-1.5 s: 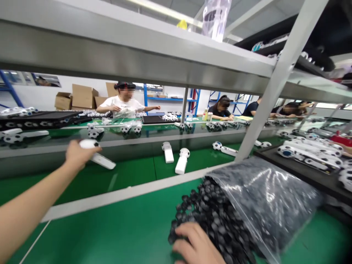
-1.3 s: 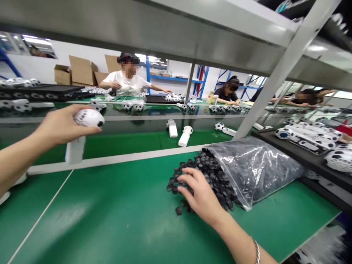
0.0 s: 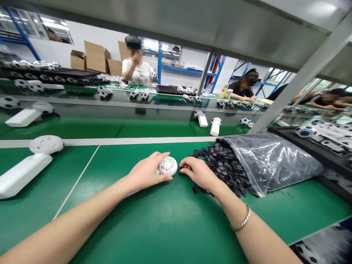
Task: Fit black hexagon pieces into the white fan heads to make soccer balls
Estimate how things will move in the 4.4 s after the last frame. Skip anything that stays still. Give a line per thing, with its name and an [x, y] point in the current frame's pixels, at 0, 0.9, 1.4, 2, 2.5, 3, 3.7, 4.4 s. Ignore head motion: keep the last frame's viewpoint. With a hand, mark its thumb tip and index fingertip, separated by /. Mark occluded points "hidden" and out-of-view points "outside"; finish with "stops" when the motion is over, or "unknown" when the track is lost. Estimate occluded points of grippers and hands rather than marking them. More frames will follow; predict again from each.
white handheld fan with round head: [166, 167] [163, 166] [166, 166] [162, 164] [162, 163] [163, 165] [159, 163] [159, 163]
white handheld fan with round head: [32, 114] [32, 114] [32, 114] [32, 114] [32, 114] [32, 114] [112, 114] [67, 164]
black hexagon piece: [183, 167] [168, 174] [169, 172] [166, 171] [159, 167] [161, 169] stops
left hand: [171, 178]/[170, 154] [171, 179]/[169, 155] [171, 176]/[169, 155] [160, 172]/[164, 156] [153, 165]/[170, 154] [154, 166]/[170, 156] [119, 124]/[105, 119] [74, 182]/[65, 153]
right hand: [182, 169]/[181, 169] [171, 174]/[169, 174] [173, 172]/[173, 158] [193, 155]/[192, 155] [188, 163]/[187, 162] [187, 163]/[185, 163] [183, 162]/[179, 164] [177, 171]/[175, 173]

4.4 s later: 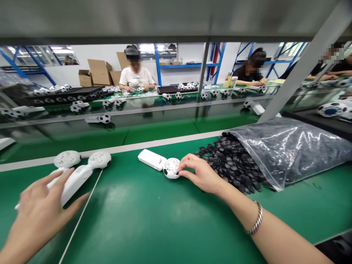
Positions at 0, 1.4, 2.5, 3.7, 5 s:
white handheld fan with round head: [165, 165] [171, 164] stops
black hexagon piece: hidden hidden [176, 173] [177, 177] [162, 173]
left hand: [91, 190]/[79, 165] [177, 179]/[177, 157] [178, 179]/[179, 162] [181, 180]/[182, 167] [170, 176]/[176, 160]
right hand: [181, 171]/[179, 173] [200, 158]/[200, 161] [179, 171]/[179, 171] [194, 156]/[192, 150] [184, 169]/[180, 170]

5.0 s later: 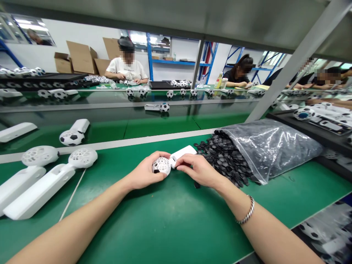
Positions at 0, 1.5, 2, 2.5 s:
white handheld fan with round head: [167, 164] [101, 130] stops
white handheld fan with round head: [14, 133] [14, 133] [49, 130] [75, 118]
left hand: [164, 174]/[170, 158] [126, 122]/[117, 110] [50, 134]/[44, 130] [81, 124]/[78, 122]
right hand: [179, 167]/[175, 168] [191, 158]/[191, 154] [194, 158]/[191, 157] [190, 152]/[185, 153]

